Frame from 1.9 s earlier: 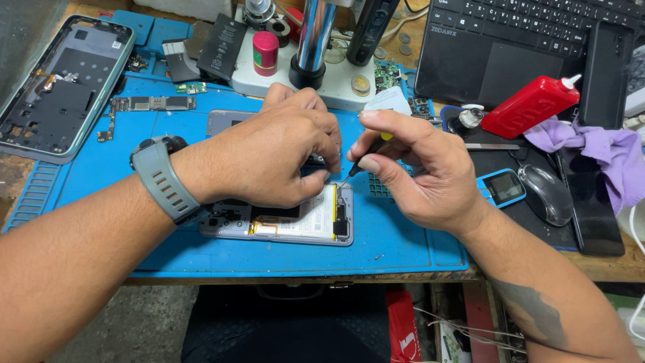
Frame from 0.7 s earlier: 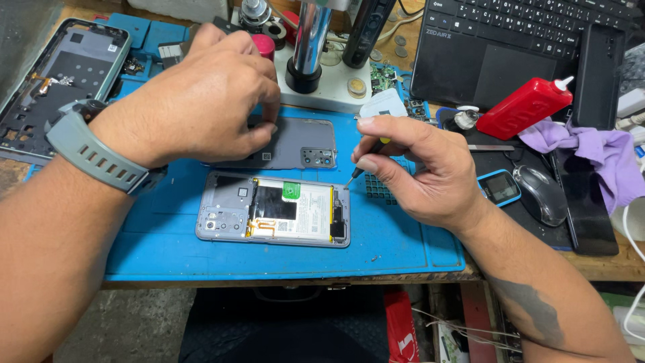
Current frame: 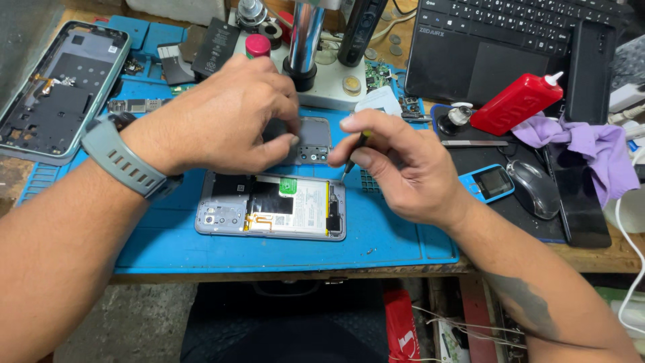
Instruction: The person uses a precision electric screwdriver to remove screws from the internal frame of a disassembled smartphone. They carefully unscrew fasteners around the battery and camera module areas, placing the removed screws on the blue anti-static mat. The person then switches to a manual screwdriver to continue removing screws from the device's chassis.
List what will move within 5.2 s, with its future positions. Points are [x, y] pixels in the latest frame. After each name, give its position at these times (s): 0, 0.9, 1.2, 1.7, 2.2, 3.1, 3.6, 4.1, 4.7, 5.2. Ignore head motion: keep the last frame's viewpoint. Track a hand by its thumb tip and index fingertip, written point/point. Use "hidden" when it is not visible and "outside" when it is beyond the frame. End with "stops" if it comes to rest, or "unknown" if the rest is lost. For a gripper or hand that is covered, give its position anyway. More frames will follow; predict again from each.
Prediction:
small black screwdriver with yellow cap: [354, 157] [351, 161] [353, 158] [345, 157] [360, 158] [357, 159] [355, 171] stops
left hand: [287, 146]/[288, 136] [332, 198]/[326, 184] [332, 197]/[326, 186] [334, 196]/[326, 180] [320, 173]/[320, 165] [330, 200]/[327, 182] [295, 124]/[274, 121] [273, 129]/[265, 117] [280, 141]/[277, 129] [273, 138]/[287, 132]
right hand: [361, 162]/[347, 132] [352, 174]/[344, 135] [347, 168]/[341, 123] [351, 165]/[341, 118] [367, 152]/[369, 111] [364, 157]/[369, 116] [359, 165]/[356, 133] [347, 187]/[352, 155] [360, 177]/[351, 159] [362, 181]/[355, 148]

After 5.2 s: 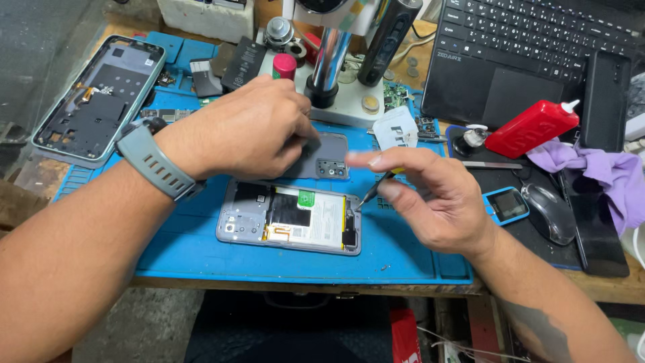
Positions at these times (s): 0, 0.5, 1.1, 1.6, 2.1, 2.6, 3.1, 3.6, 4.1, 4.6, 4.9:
small black screwdriver with yellow cap: [376, 189] [378, 185] [371, 185] [371, 189] [379, 181] [377, 186] [377, 185] [384, 189] [382, 190] [380, 194] [366, 203]
left hand: [297, 149]/[311, 144] [342, 273]/[344, 198] [336, 267]/[312, 215] [341, 225]/[344, 211] [345, 221]/[346, 209] [338, 187]/[338, 178] [337, 209]/[343, 195] [328, 180]/[329, 169] [314, 154]/[317, 136] [324, 197]/[336, 177] [335, 212]/[341, 193]
right hand: [383, 195]/[379, 163] [384, 192]/[378, 164] [375, 201]/[372, 165] [370, 203]/[372, 157] [386, 187]/[396, 133] [381, 188]/[383, 151] [382, 185]/[389, 147] [387, 186]/[393, 152] [375, 198]/[382, 171] [378, 198]/[379, 182] [372, 223]/[367, 187]

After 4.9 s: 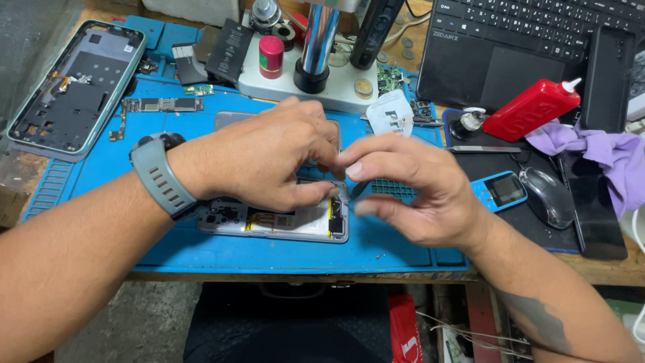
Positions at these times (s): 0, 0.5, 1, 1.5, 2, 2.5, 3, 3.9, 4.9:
small black screwdriver with yellow cap: [359, 189] [360, 182] [365, 178] [365, 179] [387, 162] [368, 180] [383, 173] [368, 189] [360, 204]
left hand: [327, 199]/[333, 179] [330, 212]/[336, 201] [344, 220]/[344, 206] [340, 211]/[336, 203] [342, 213]/[342, 203] [326, 190]/[333, 183] [337, 215]/[339, 206] [288, 134]/[282, 122] [310, 154]/[308, 146]
right hand: [365, 209]/[359, 172] [369, 186]/[360, 150] [376, 187]/[367, 154] [375, 190]/[368, 153] [397, 166]/[410, 120] [373, 179]/[371, 145] [388, 172]/[404, 131] [359, 202]/[367, 166] [370, 220]/[362, 193]

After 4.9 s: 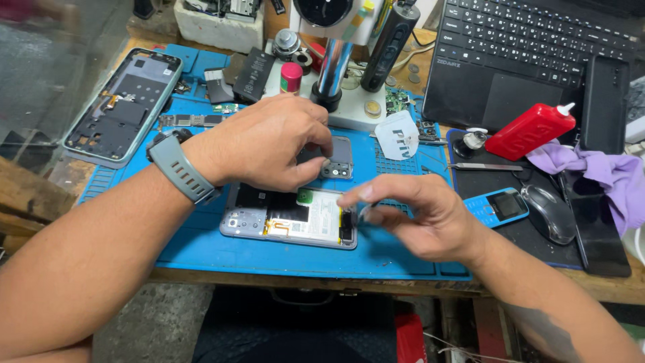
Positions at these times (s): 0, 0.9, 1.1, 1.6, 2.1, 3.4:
small black screwdriver with yellow cap: [365, 211] [362, 205] [363, 202] [367, 198] [393, 175] [363, 197]
left hand: [319, 165]/[318, 158] [342, 234]/[344, 213] [343, 230]/[342, 216] [348, 222]/[345, 211] [347, 224]/[345, 216] [324, 196]/[333, 191]
right hand: [374, 226]/[367, 200] [368, 225]/[361, 191] [376, 213]/[363, 188] [382, 212]/[369, 186] [401, 179]/[410, 139] [370, 200]/[367, 174]

